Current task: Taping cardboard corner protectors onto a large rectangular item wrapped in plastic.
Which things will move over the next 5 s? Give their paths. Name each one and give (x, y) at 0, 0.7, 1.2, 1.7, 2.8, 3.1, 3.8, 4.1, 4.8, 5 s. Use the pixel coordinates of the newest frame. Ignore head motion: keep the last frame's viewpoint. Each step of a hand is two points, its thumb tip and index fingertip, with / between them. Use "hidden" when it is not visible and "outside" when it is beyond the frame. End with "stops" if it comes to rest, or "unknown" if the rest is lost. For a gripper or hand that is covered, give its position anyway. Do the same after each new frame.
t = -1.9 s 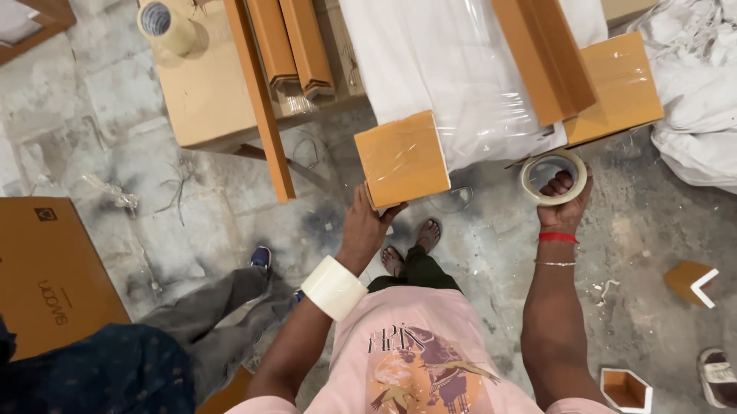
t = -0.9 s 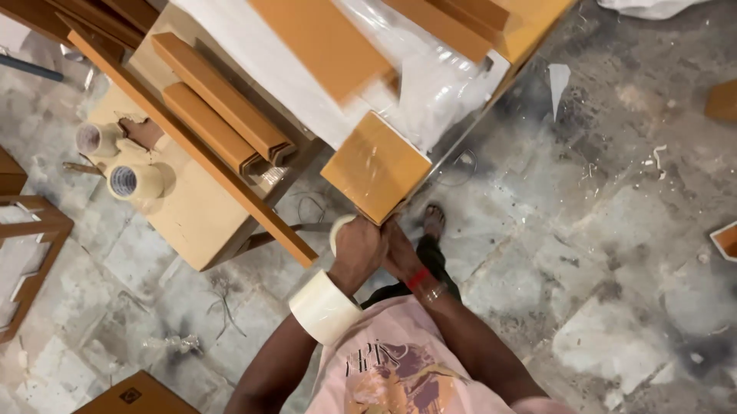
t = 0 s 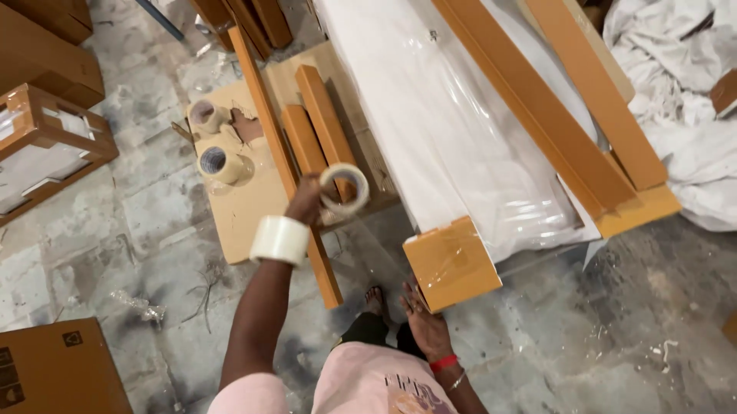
yellowish clear tape roll: (343, 189) (321, 80) (323, 77) (283, 30) stops
wide whitish tape roll: (280, 240) (294, 136) (294, 133) (274, 164) (354, 230) (345, 231) (328, 230) (333, 235) (346, 239) (359, 253)
left hand: (333, 188)/(330, 176) (316, 77)/(290, 74) (315, 74)/(291, 77) (353, 127)/(330, 74) (422, 257)/(446, 190) (419, 263)/(449, 195) (405, 266)/(441, 194) (409, 268)/(445, 198) (422, 267)/(456, 199) (429, 268)/(463, 199)
right hand: (418, 308)/(418, 282) (416, 300)/(415, 277) (416, 295)/(415, 275) (408, 286)/(412, 273) (459, 255)/(464, 248) (493, 293)/(501, 284) (517, 311)/(530, 293) (630, 343)/(639, 327) (629, 185)/(648, 175) (528, 214)/(554, 194)

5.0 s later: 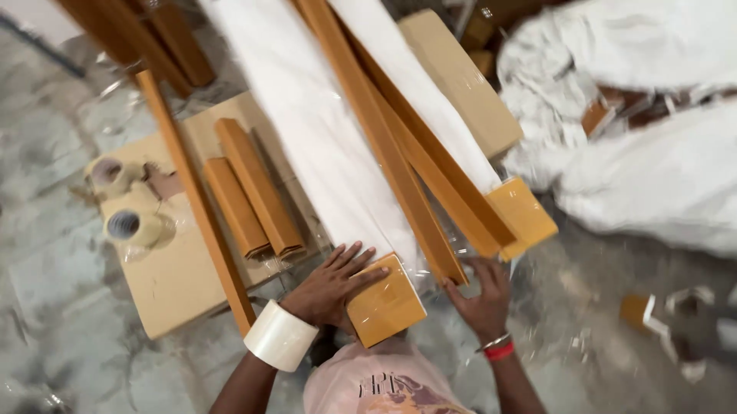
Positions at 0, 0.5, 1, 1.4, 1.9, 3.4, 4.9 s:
wide whitish tape roll: (281, 336) (297, 413) outside (320, 410) outside outside (558, 285)
long cardboard edge protector: (374, 132) (374, 184) (283, 267) (272, 283) (269, 277) (311, 233) (315, 181)
long cardboard edge protector: (417, 138) (417, 138) (417, 138) (417, 138) (417, 138) (417, 138) (552, 108)
left hand: (357, 341)/(386, 268) (363, 346)/(338, 294) (374, 344)/(342, 314) (374, 340)/(347, 315) (373, 343)/(344, 318) (371, 339)/(352, 315) (616, 207)/(573, 155)
right hand: (446, 280)/(467, 262) (460, 267)/(471, 246) (381, 317)/(372, 297) (368, 327)/(343, 313) (363, 332)/(345, 330) (362, 374)/(340, 306) (602, 248)/(572, 194)

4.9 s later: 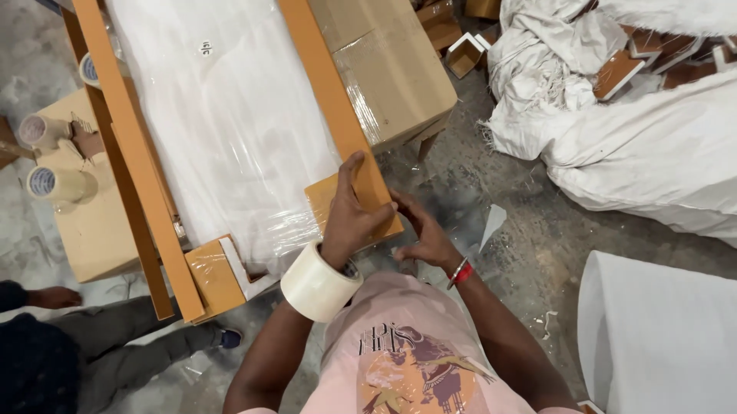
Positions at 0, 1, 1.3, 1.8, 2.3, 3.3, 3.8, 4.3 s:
wide whitish tape roll: (319, 283) (313, 291) (312, 288) (249, 402) outside (159, 413) (169, 412) (153, 384)
long cardboard edge protector: (136, 161) (136, 161) (136, 161) (136, 161) (136, 161) (122, 186) (123, 176) (131, 185)
long cardboard edge protector: (332, 103) (329, 110) (327, 105) (297, 78) (254, 46) (286, 162) stops
short cardboard edge protector: hidden hidden hidden hidden hidden (130, 71) (170, 43) (246, 203)
left hand: (398, 208)/(366, 152) (397, 192)/(359, 147) (395, 196)/(357, 150) (276, 263)/(263, 246) (154, 312)/(154, 307) (166, 296)/(160, 279) (177, 304)/(164, 291) (160, 266)/(123, 256)
right hand: (397, 246)/(393, 188) (385, 244)/(388, 203) (382, 242)/(386, 201) (391, 207)/(382, 181) (351, 196)/(362, 160) (247, 136)/(253, 123) (229, 51)/(234, 8) (324, 195)/(319, 149)

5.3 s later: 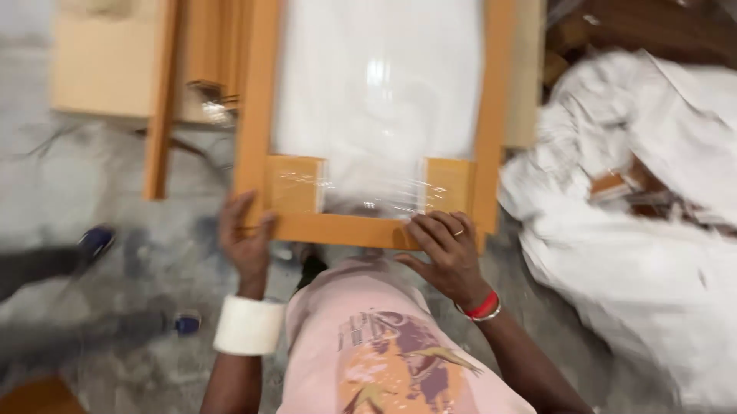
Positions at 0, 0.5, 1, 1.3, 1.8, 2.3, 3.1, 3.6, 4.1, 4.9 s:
wide whitish tape roll: (250, 325) (256, 326) (255, 327) (248, 327) (241, 318) (230, 323) (227, 331) (275, 277) (260, 281) (193, 234)
long cardboard edge protector: (257, 115) (257, 105) (254, 103) (247, 106) (229, 113) (215, 115) (197, 71) (224, 43) (209, 29) (147, 74)
short cardboard edge protector: (363, 231) (379, 230) (381, 225) (368, 219) (339, 240) (307, 254) (274, 257) hidden hidden (291, 270)
left hand: (271, 215)/(250, 196) (265, 222)/(246, 196) (268, 227)/(245, 198) (263, 229)/(241, 199) (237, 211)/(231, 196) (221, 218)/(220, 201) (241, 240)/(215, 195) (252, 207)/(271, 200) (244, 214)/(257, 200) (157, 124)/(160, 116)
right hand: (404, 257)/(416, 222) (461, 257)/(474, 240) (464, 248)/(473, 229) (467, 232)/(500, 224) (307, 356)/(318, 334) (274, 296)/(291, 278) (286, 287)/(305, 268) (208, 272)/(186, 247) (199, 256)/(178, 231) (200, 278)/(173, 218)

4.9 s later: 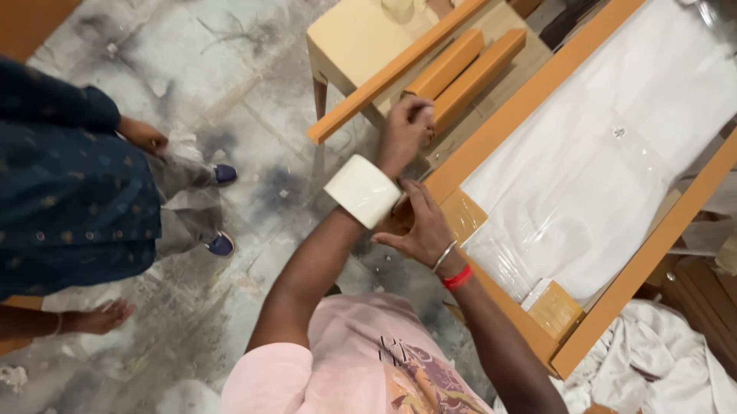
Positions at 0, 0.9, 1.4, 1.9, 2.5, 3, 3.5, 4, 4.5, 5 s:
wide whitish tape roll: (363, 191) (449, 216) (447, 229) (439, 227) (444, 228) (444, 229) (451, 240) (543, 303) (613, 378) (563, 359)
long cardboard edge protector: (524, 103) (518, 123) stops
left hand: (428, 111)/(431, 107) (423, 166)/(417, 166) (372, 194)/(368, 201) (393, 227)/(396, 190) (409, 243)/(422, 168) (407, 245)/(436, 183) (410, 246)/(437, 184) (418, 243)/(440, 186) (414, 230)/(442, 174) (400, 223)/(423, 165)
right hand: (376, 232)/(403, 179) (453, 250)/(471, 179) (443, 221)/(437, 207) (438, 220)/(434, 205) (456, 227)/(457, 208) (457, 232)/(448, 214) (457, 237)/(447, 227) (529, 310)/(533, 286) (592, 374)/(603, 365) (567, 363)/(571, 361)

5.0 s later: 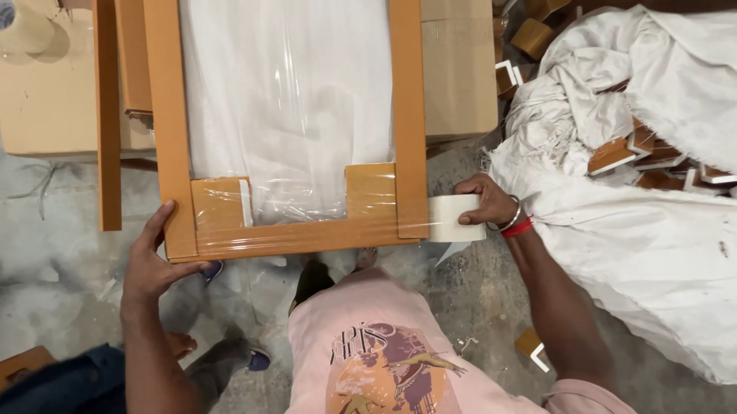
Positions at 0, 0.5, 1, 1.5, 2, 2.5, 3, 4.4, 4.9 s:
wide whitish tape roll: (456, 217) (449, 217) (434, 216) (442, 222) (470, 239) (455, 248) (450, 246) (287, 318) (251, 312)
left hand: (210, 266)/(174, 202) (215, 269)/(178, 203) (430, 238)/(384, 195) (437, 198)/(432, 190) (417, 205)/(413, 190) (408, 254)/(399, 221) (415, 237)/(411, 200) (288, 310)/(268, 290) (131, 267)/(132, 264)
right hand: (458, 220)/(466, 211) (440, 223)/(448, 216) (427, 218)/(430, 211) (441, 209)/(421, 180) (457, 238)/(450, 233) (447, 237)/(439, 234) (444, 236)/(436, 231) (294, 337)/(270, 284) (272, 340)/(250, 342)

